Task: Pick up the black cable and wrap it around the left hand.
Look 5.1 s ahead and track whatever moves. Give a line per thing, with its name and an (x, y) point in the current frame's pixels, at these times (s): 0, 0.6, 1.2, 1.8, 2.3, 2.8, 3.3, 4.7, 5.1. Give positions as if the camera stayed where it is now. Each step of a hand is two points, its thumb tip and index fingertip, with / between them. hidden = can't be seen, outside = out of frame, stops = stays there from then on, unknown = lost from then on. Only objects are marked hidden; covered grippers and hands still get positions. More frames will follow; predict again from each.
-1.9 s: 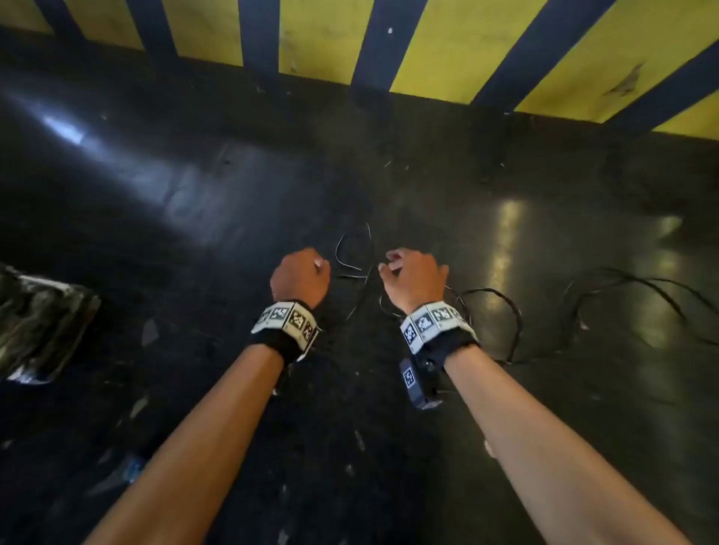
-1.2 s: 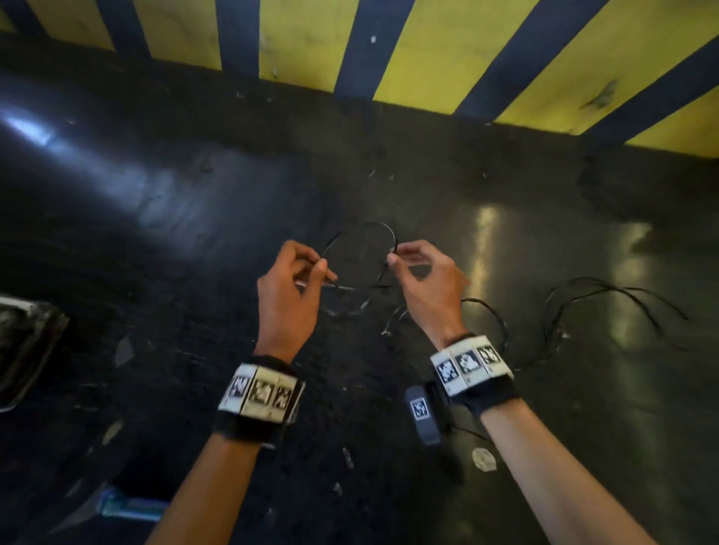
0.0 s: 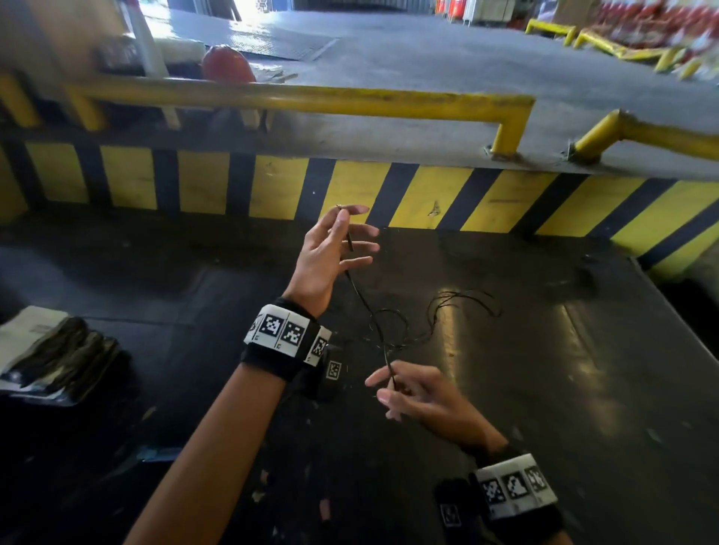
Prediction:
black cable: (384, 331) (411, 295) (384, 328) (400, 323) (377, 310) (396, 341) (356, 299) (387, 354) (369, 311)
left hand: (345, 215)/(366, 216) (390, 286)/(410, 290) (376, 283)/(407, 282) (394, 313)/(409, 315) (358, 263)/(383, 253) (396, 336)/(414, 335) (335, 257)/(357, 246) (386, 339)/(406, 339) (352, 294)/(393, 284)
right hand: (380, 391)/(370, 383) (405, 246)/(410, 249) (395, 310)/(381, 317) (429, 279)/(426, 285) (387, 364)/(381, 389) (429, 279)/(426, 294) (365, 394)/(368, 424) (424, 303)/(426, 320) (395, 340)/(396, 368)

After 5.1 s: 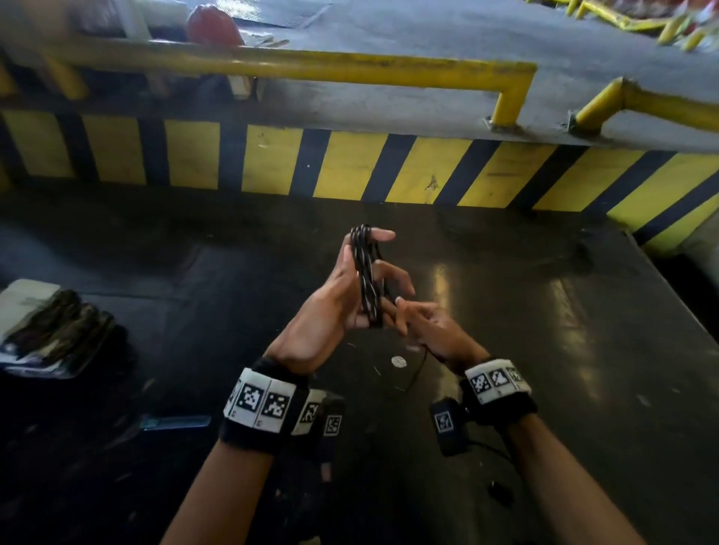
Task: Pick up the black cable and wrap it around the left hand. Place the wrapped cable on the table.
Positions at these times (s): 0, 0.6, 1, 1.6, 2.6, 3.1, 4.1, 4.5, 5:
black cable: (367, 278) (369, 305) (396, 344) (338, 249) (361, 281) (381, 303) (408, 346) (411, 369) (439, 454)
left hand: (353, 251)/(395, 242) (369, 288)/(384, 287) (390, 322)/(426, 318) (338, 219)/(352, 216) (364, 254)/(380, 249) (368, 276)/(411, 275) (391, 331)/(413, 369) (385, 336)/(403, 373) (437, 418)/(428, 438)
right hand: (396, 302)/(395, 331) (422, 296)/(423, 305) (422, 249)/(448, 293) (393, 303)/(393, 326) (394, 309)/(402, 340) (400, 279)/(398, 303) (421, 319)/(411, 312) (427, 339)/(414, 324) (463, 435)/(444, 426)

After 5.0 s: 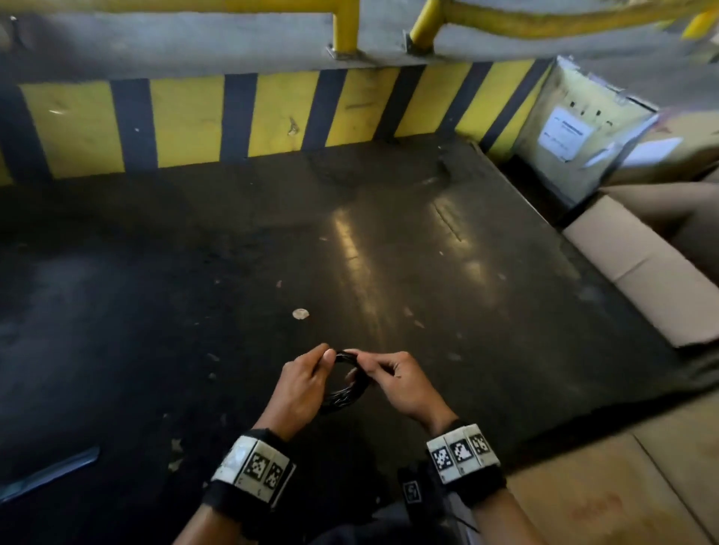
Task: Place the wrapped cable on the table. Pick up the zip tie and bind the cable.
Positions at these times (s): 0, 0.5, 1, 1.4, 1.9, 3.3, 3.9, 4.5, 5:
black cable: (343, 381) (370, 418) (353, 392) (340, 392) (343, 364) (325, 383) (322, 357) (322, 298) (364, 355)
black tie strap: (412, 390) (412, 390) (411, 379) (415, 369) (387, 325) (333, 351) (320, 315) (284, 300) (361, 397)
left hand: (333, 350)/(331, 371) (366, 388)/(364, 409) (346, 370)/(348, 388) (332, 371)/(337, 387) (335, 345)/(330, 367) (314, 351)/(320, 380) (299, 325)/(317, 350) (270, 310)/(310, 307) (349, 337)/(355, 351)
right hand: (360, 356)/(343, 355) (437, 411)/(435, 403) (413, 388)/(411, 374) (407, 375)/(405, 369) (384, 325)/(382, 319) (320, 384)/(318, 347) (314, 320)/(316, 318) (348, 297)/(345, 289) (358, 319)/(361, 317)

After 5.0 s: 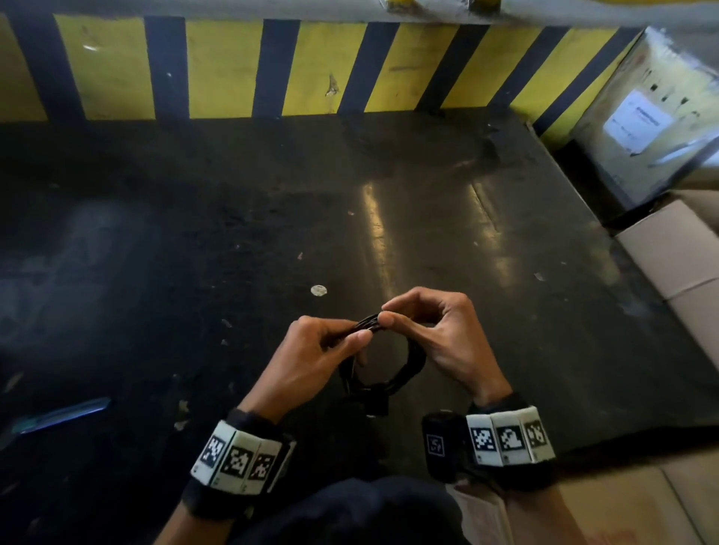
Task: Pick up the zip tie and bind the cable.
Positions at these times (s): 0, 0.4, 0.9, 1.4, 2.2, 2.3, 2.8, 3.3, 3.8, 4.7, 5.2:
black cable: (382, 355) (380, 370) (373, 395) (350, 381) (340, 376) (338, 378) (334, 377) (329, 373) (329, 381) (318, 360) (317, 342)
black tie strap: (374, 401) (365, 409) (354, 428) (335, 418) (321, 416) (321, 419) (322, 423) (316, 419) (326, 429) (287, 383) (288, 348)
black tie strap: hidden (456, 428) (453, 431) (421, 365) (353, 326) (359, 328) (353, 327) (332, 327) (329, 337) (350, 338) (342, 333)
left hand: (367, 333)/(372, 347) (368, 348)/(366, 371) (367, 371)/(362, 393) (339, 361)/(338, 383) (325, 354)/(333, 363) (323, 358)/(334, 361) (313, 353)/(326, 368) (306, 352)/(322, 347) (302, 354)/(318, 370) (306, 363)/(292, 346) (298, 344)/(292, 355)
right hand: (381, 315)/(383, 311) (474, 373)/(470, 363) (449, 421)/(456, 442) (422, 367)/(421, 361) (350, 333)/(356, 320) (354, 323)/(363, 313) (350, 323)/(358, 323) (344, 330)/(336, 331) (318, 355)/(332, 332) (343, 330)/(348, 333) (343, 332)/(346, 335)

